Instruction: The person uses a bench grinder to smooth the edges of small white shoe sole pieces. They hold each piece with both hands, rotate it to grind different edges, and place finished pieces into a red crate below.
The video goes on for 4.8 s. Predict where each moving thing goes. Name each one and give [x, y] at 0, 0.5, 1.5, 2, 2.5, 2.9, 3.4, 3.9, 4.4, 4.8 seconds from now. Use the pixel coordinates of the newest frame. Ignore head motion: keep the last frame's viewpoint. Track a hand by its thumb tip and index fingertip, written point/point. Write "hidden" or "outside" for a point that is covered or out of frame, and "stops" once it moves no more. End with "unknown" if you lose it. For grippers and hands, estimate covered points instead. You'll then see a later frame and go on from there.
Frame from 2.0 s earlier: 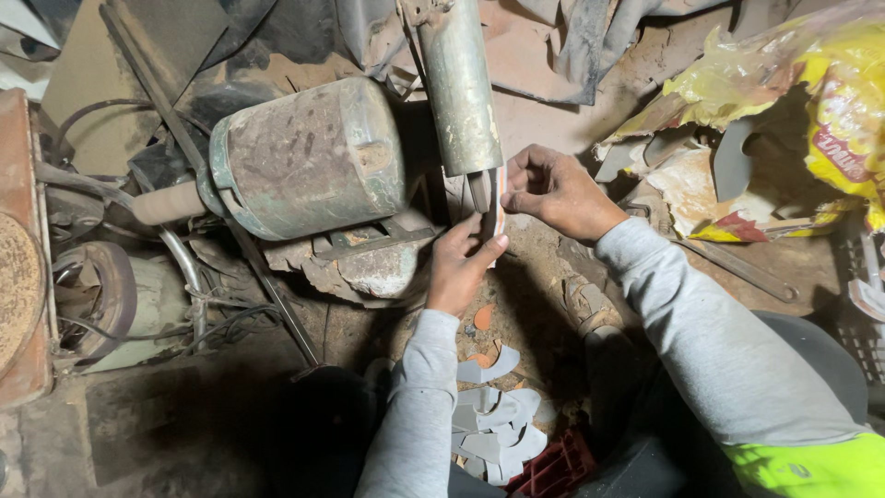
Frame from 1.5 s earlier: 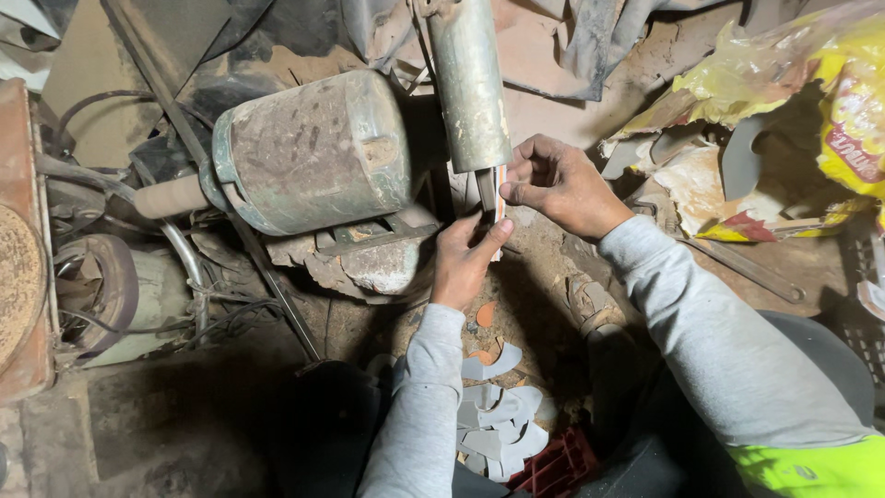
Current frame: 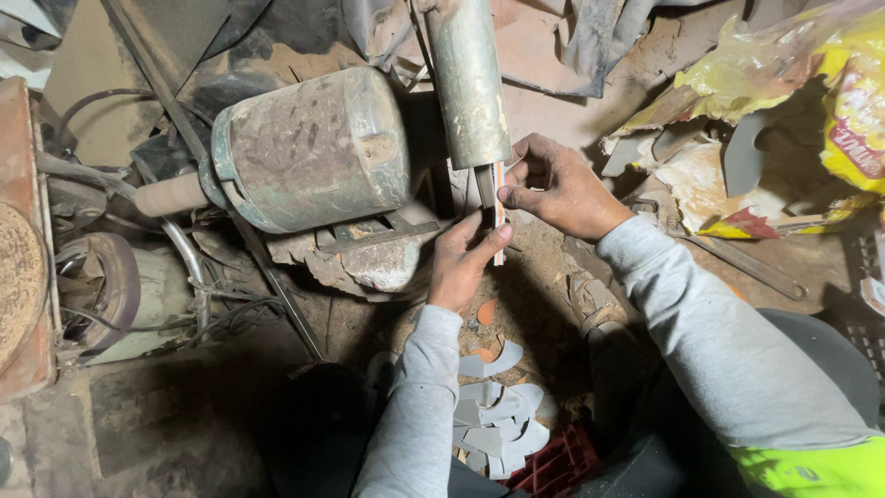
curved white sole piece with gray tip: [498, 205] [510, 230] [501, 193] [513, 210] [529, 201] [508, 189] [511, 187] [526, 217] [516, 204] [532, 213]
left hand: [508, 228]/[509, 211] [515, 277]/[492, 233] [515, 216]/[514, 200] [530, 257]/[523, 226] [531, 250]/[506, 208] [526, 237]/[516, 201] [525, 238]/[515, 200] [527, 260]/[504, 217] [532, 258]/[522, 218] [513, 253]/[497, 215]
right hand: [504, 196]/[509, 168] [521, 254]/[505, 203] [506, 181]/[509, 174] [520, 224]/[527, 212] [547, 214]/[541, 188] [520, 196]/[517, 183] [523, 196]/[523, 180] [542, 229]/[530, 191] [530, 209]/[536, 200] [557, 223]/[539, 205]

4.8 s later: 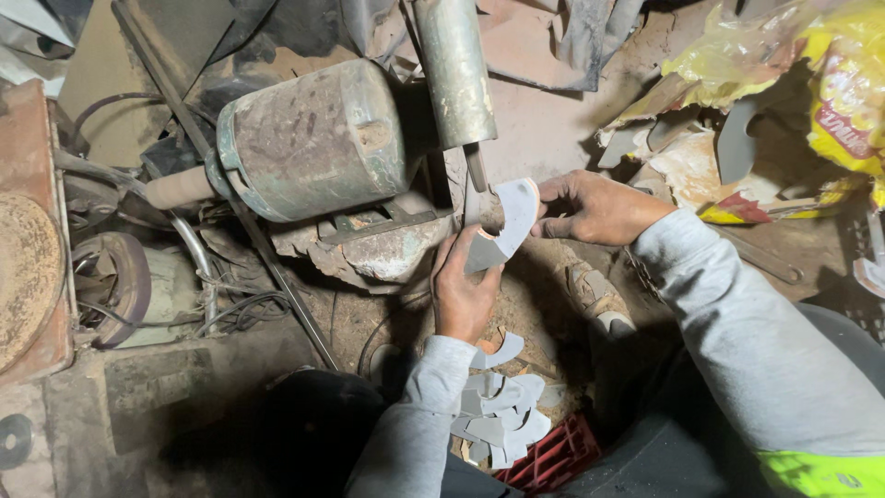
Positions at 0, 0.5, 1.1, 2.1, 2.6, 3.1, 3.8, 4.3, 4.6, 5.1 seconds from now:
curved white sole piece with gray tip: [513, 224] [519, 230] [509, 182] [502, 169] [502, 177] [496, 185] [503, 205] [495, 196] [499, 217] [495, 199]
left hand: [496, 264]/[480, 227] [514, 262]/[528, 248] [520, 232]/[513, 194] [510, 223]/[510, 198] [511, 233]/[490, 194] [505, 216]/[510, 201] [514, 251]/[496, 213] [505, 218]/[500, 183] [511, 252]/[508, 223] [506, 229]/[511, 216]
right hand: [536, 235]/[520, 216] [539, 203]/[538, 172] [514, 192]/[512, 168] [502, 182]/[506, 161] [507, 193]/[509, 152] [499, 177]/[507, 155] [512, 218]/[511, 192] [497, 182]/[501, 162] [500, 213]/[503, 199] [501, 188]/[501, 170]

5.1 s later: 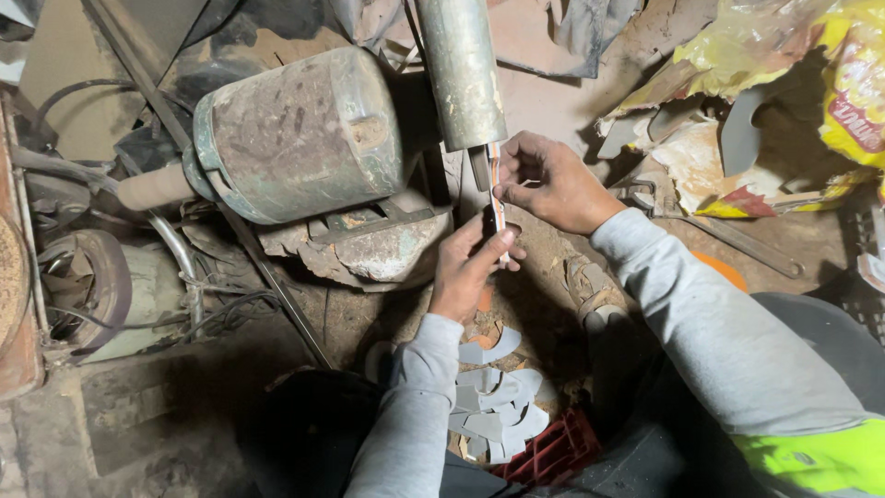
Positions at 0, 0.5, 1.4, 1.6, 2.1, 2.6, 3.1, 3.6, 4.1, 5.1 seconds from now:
curved white sole piece with gray tip: [496, 203] [502, 231] [505, 230] [503, 222] [502, 214] [511, 218] [503, 220] [509, 204] [503, 194] [521, 285]
left hand: [508, 235]/[512, 220] [515, 269]/[516, 250] [525, 279]/[514, 247] [519, 275]/[505, 247] [515, 249]/[520, 232] [529, 267]/[516, 234] [523, 268]/[487, 235] [520, 251]/[482, 212] [513, 220]/[512, 187] [483, 279]/[475, 265]
right hand: [503, 191]/[503, 173] [508, 228]/[499, 209] [512, 233]/[509, 213] [519, 230]/[510, 209] [503, 198]/[505, 191] [517, 222]/[514, 201] [516, 231]/[512, 201] [533, 214]/[522, 194] [510, 181]/[510, 157] [581, 216]/[576, 193]

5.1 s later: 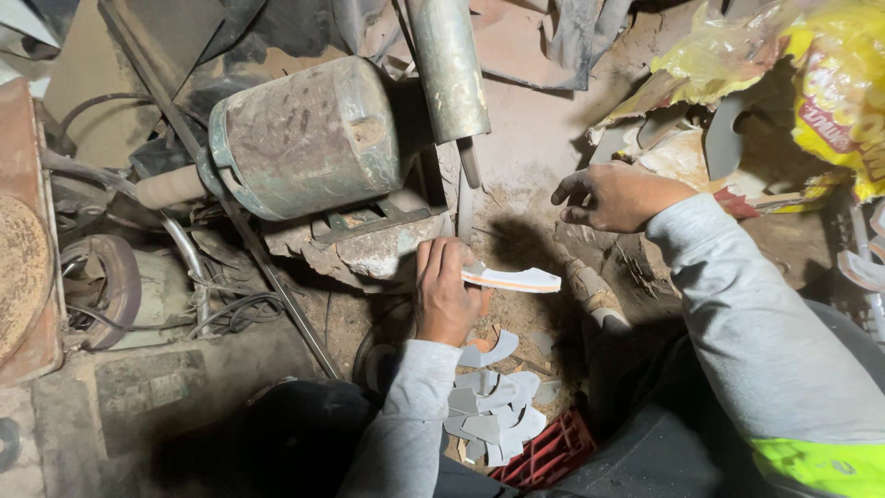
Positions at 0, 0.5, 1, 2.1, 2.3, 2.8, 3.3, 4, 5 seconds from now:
curved white sole piece with gray tip: [510, 279] [511, 296] [514, 244] [516, 249] [524, 310] [516, 342] [511, 329] hidden hidden
curved gray-white sole piece: [722, 138] [722, 138] [722, 138] [722, 138] [722, 138] [722, 138] [718, 130] [633, 173] [513, 204]
left hand: [475, 275]/[466, 260] [485, 285]/[465, 271] [505, 277]/[488, 240] [507, 290]/[492, 254] [497, 347]/[499, 316] [521, 353]/[518, 322] [523, 364]/[518, 332] [538, 319]/[524, 268] [511, 234]/[524, 231]
right hand: [569, 216]/[564, 195] [574, 215]/[569, 194] [519, 238]/[505, 211] [539, 248]/[535, 233] [576, 222]/[584, 203] [714, 127]/[718, 128] [683, 169]/[682, 163] [686, 158]/[682, 132] [496, 159]/[502, 159]

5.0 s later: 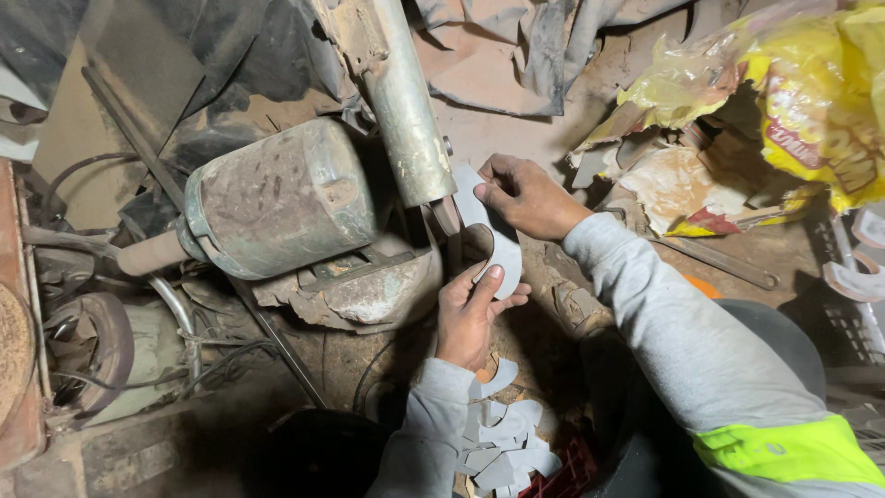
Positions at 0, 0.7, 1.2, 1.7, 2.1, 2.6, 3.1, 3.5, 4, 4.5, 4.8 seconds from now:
curved gray-white sole piece: [498, 235] [491, 226] [500, 235] [492, 229] [493, 245] [491, 227] [496, 240] [498, 248] [491, 227] [530, 239] [508, 223]
left hand: [497, 268]/[511, 262] [482, 260]/[499, 253] [494, 274]/[506, 263] [484, 264]/[502, 258] [490, 292]/[485, 274] [489, 262]/[502, 253] [497, 283]/[508, 276] [495, 296]/[490, 282] [491, 263]/[502, 254] [551, 278]/[559, 281] [563, 256]/[564, 265]
right hand: [476, 191]/[483, 191] [467, 183]/[481, 182] [480, 194]/[490, 192] [467, 186]/[485, 186] [502, 217]/[504, 214] [464, 184]/[481, 187] [472, 201]/[496, 199] [504, 223]/[509, 218] [465, 182]/[486, 186] [489, 216]/[498, 218] [481, 206]/[492, 203]

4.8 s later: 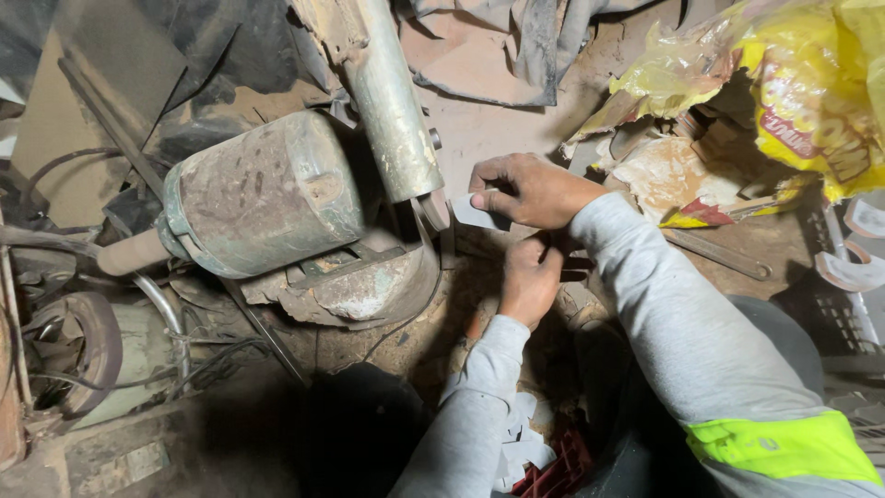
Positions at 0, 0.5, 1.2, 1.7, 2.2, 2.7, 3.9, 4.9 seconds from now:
curved gray-white sole piece: [501, 219] [493, 217] [498, 231] [479, 212] [498, 205] [519, 240] [485, 227] [506, 250]
left hand: [556, 251]/[557, 259] [552, 251]/[544, 265] [515, 259]/[528, 255] [474, 241]/[487, 234] [550, 241]/[558, 239] [516, 276]/[515, 262] [513, 247]/[522, 232] [533, 280]/[545, 264]
right hand: [473, 201]/[484, 198] [461, 195]/[478, 191] [466, 185]/[474, 177] [453, 159]/[469, 162] [461, 183]/[472, 181] [526, 225]/[517, 225] [463, 183]/[482, 185] [528, 183]/[539, 190]

